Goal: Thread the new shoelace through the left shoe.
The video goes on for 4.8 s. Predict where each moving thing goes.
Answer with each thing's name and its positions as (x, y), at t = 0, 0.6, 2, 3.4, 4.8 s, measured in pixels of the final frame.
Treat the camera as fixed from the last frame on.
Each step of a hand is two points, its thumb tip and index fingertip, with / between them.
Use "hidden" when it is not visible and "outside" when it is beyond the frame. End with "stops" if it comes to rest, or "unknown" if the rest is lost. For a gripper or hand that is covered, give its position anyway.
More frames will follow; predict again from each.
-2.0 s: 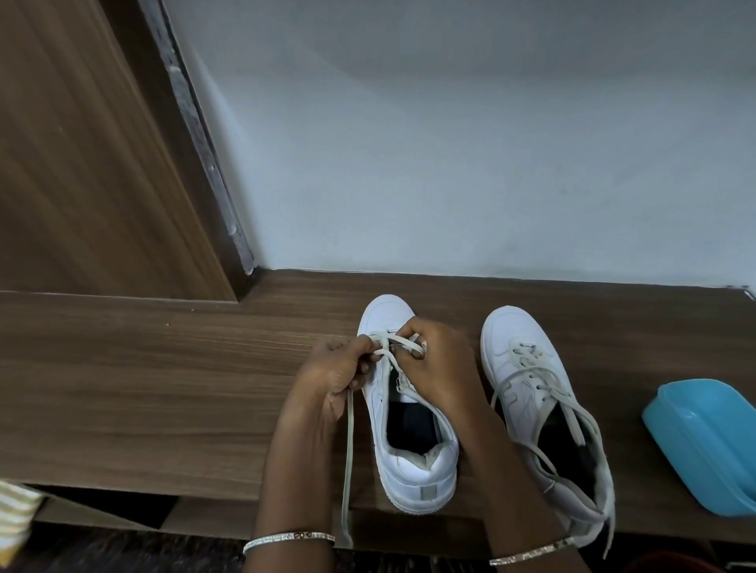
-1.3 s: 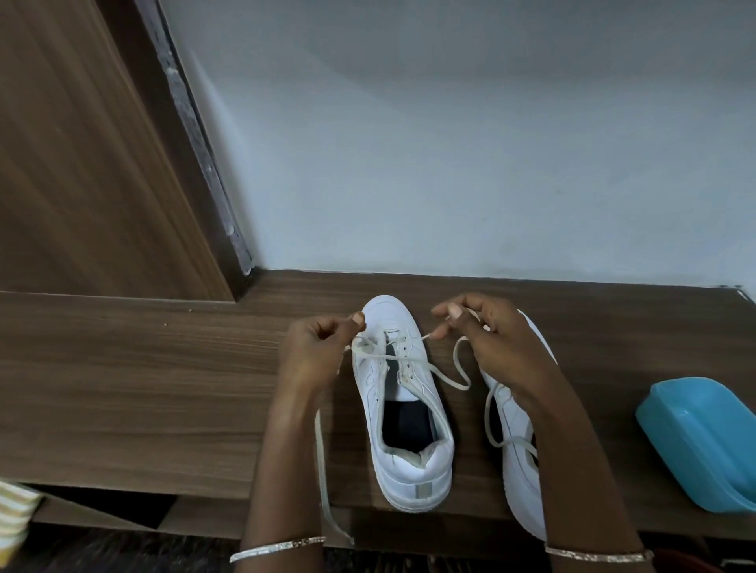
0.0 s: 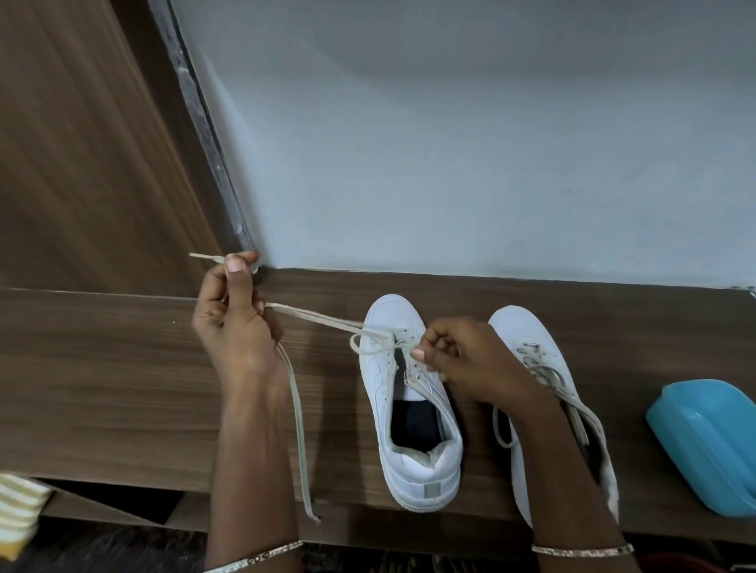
white shoelace: (337, 323) (359, 384) (416, 346) (468, 318) (453, 350)
white sneaker: (410, 408) (410, 407) (415, 408) (425, 415) (421, 412)
left hand: (234, 257)/(258, 254) (368, 307)/(386, 303) (415, 344)/(414, 348) (453, 317)/(452, 315) (455, 301)/(462, 296)
right hand: (410, 349)/(423, 357) (394, 387)/(412, 349) (435, 347)/(431, 351) (535, 289)/(531, 275) (429, 326)/(422, 326)

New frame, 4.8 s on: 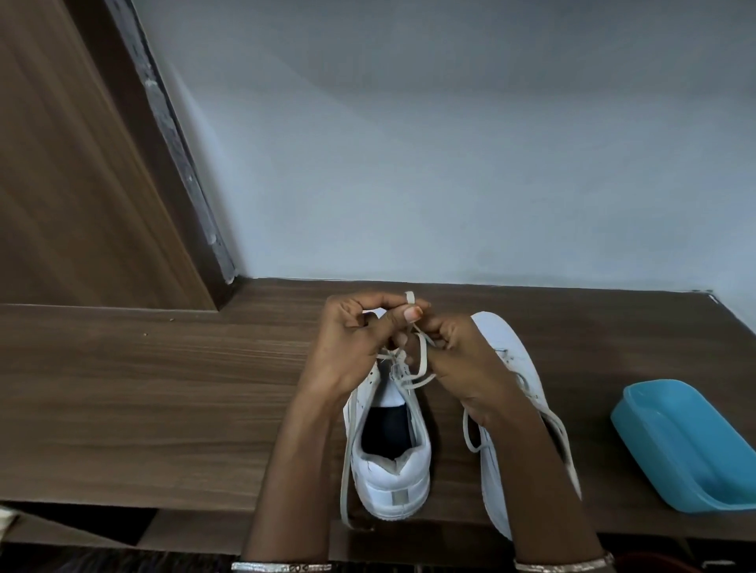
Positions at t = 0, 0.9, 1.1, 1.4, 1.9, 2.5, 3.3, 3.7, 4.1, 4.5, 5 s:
white shoelace: (418, 357) (392, 349) (396, 345) (366, 344) (367, 349) (367, 344) (354, 339) (325, 331) (303, 318) (321, 335) (319, 364)
white sneaker: (387, 419) (381, 404) (383, 400) (382, 399) (381, 400) (380, 400) (374, 398) (367, 401) (358, 405) stops
left hand: (418, 309)/(425, 304) (365, 360)/(362, 365) (370, 356)/(367, 358) (360, 364)/(364, 365) (361, 363)/(362, 364) (357, 343)/(362, 347) (330, 315)/(338, 328) (280, 291)/(297, 302) (340, 342)/(355, 345) (282, 306)/(296, 295) (349, 362)/(362, 352)
right hand: (396, 334)/(388, 334) (465, 338)/(445, 315) (438, 323)/(433, 311) (384, 344)/(383, 344) (384, 359)/(379, 360) (371, 349)/(382, 338) (373, 346)/(364, 343) (336, 349)/(340, 345) (321, 327)/(308, 320) (356, 346)/(350, 336) (325, 317)/(323, 317)

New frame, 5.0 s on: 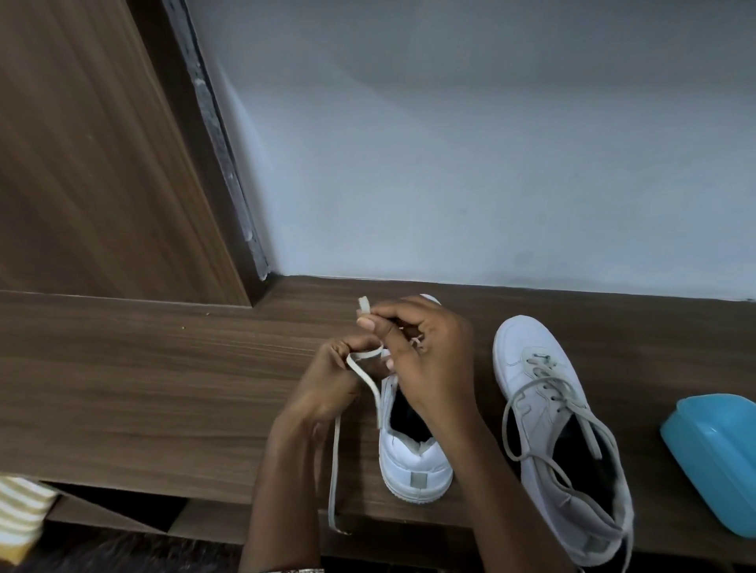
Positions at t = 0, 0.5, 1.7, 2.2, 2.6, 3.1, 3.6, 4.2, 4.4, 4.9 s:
white shoelace: (360, 364) (368, 333) (358, 334) (384, 345) (377, 326) (375, 329) (385, 314) (453, 383) (453, 381) (366, 336)
white sneaker: (410, 419) (410, 419) (418, 402) stops
left hand: (389, 362)/(403, 353) (365, 306)/(358, 290) (377, 333)/(384, 307) (409, 360)/(430, 348) (376, 328)/(389, 336) (376, 330)/(395, 327) (366, 334)/(377, 317) (418, 333)/(432, 307) (414, 335)/(421, 329) (281, 272)/(291, 282)
right hand: (369, 316)/(367, 316) (442, 339)/(431, 328) (406, 387)/(422, 330) (429, 368)/(436, 359) (410, 326)/(407, 345) (386, 373)/(397, 354) (442, 310)/(448, 304) (412, 343)/(407, 339) (414, 339)/(412, 327) (428, 351)/(443, 348)

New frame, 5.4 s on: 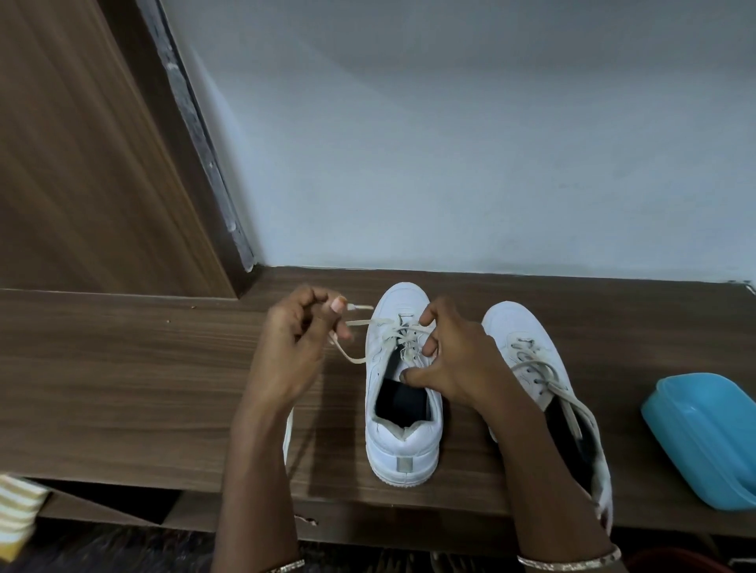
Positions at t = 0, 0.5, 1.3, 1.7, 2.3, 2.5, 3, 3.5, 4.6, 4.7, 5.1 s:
white shoelace: (360, 337) (420, 340) (423, 342) (420, 340) (420, 341) (418, 341) (421, 342) (420, 338) (476, 352) (482, 352) (468, 358)
white sneaker: (403, 385) (407, 387) (408, 388) (409, 389) (407, 388) (407, 389) (407, 389) (408, 390) (427, 394) (429, 395) (434, 409)
left hand: (339, 297)/(344, 306) (413, 347)/(416, 356) (418, 355)/(414, 365) (418, 356)/(419, 363) (420, 355)/(419, 362) (425, 348)/(423, 357) (419, 354)/(418, 361) (422, 355)/(420, 366) (447, 347)/(434, 343) (452, 346)/(439, 342) (467, 338)/(476, 330)
right hand: (401, 379)/(422, 328) (431, 366)/(440, 353) (437, 365)/(441, 356) (437, 353)/(436, 354) (439, 352)/(436, 354) (435, 354)/(432, 357) (438, 358)/(432, 354) (431, 356)/(430, 351) (619, 289)/(612, 260) (657, 292)/(652, 263) (452, 365)/(437, 347)

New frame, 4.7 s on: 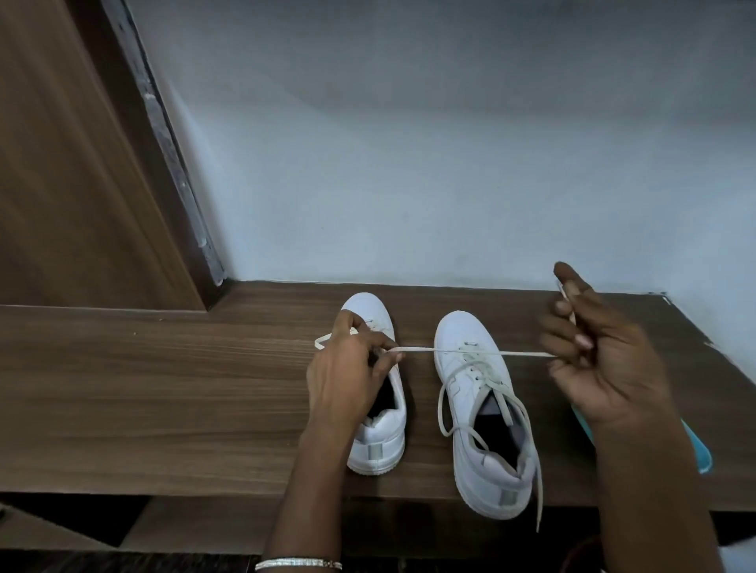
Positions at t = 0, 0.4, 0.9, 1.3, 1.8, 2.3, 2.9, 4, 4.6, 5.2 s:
white shoelace: (425, 350) (414, 356) (404, 333) (401, 350) (386, 359) (383, 354) (318, 351) (365, 344) (356, 336) (367, 341)
white sneaker: (379, 390) (380, 398) (374, 385) (373, 385) (371, 383) (367, 382) (359, 373) (359, 373) (359, 373) (367, 379)
left hand: (403, 348)/(392, 345) (413, 339)/(420, 330) (407, 364)/(356, 319) (402, 361)/(361, 345) (374, 364)/(380, 327) (365, 355)/(359, 318) (302, 309)/(302, 266) (332, 292)/(342, 301) (340, 304)/(359, 303) (361, 315)/(364, 316)
right hand: (558, 294)/(554, 271) (401, 363)/(387, 347) (459, 282)/(436, 292) (469, 287)/(450, 313) (384, 368)/(393, 371) (395, 362)/(386, 355) (307, 369)/(301, 394) (381, 322)/(374, 325) (372, 316)/(360, 313) (377, 323)/(378, 329)

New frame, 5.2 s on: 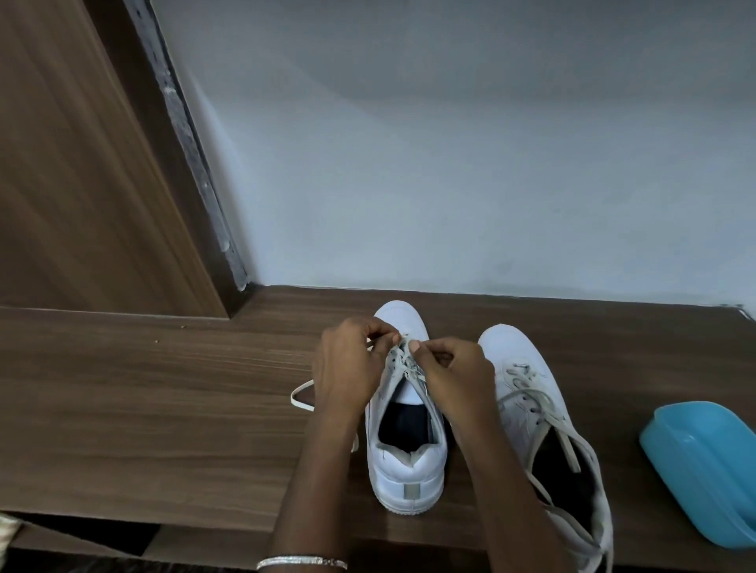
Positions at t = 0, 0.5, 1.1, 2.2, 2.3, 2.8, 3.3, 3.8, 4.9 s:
white shoelace: (403, 360) (409, 368) (413, 374) (411, 368) (410, 357) (456, 309) (428, 329) (425, 320) (451, 339)
left hand: (396, 331)/(399, 333) (383, 338)/(392, 336) (400, 351)/(404, 350) (396, 348)/(405, 348) (378, 330)/(390, 330) (435, 316)/(443, 324) (382, 264)/(402, 255) (244, 265)/(256, 257) (441, 288)/(457, 283)
right hand: (414, 340)/(414, 347) (426, 356)/(423, 353) (430, 356)/(422, 351) (423, 341)/(420, 342) (442, 327)/(439, 328) (528, 283)/(524, 279) (448, 317)/(445, 326) (517, 308)/(506, 322) (443, 300)/(437, 315)

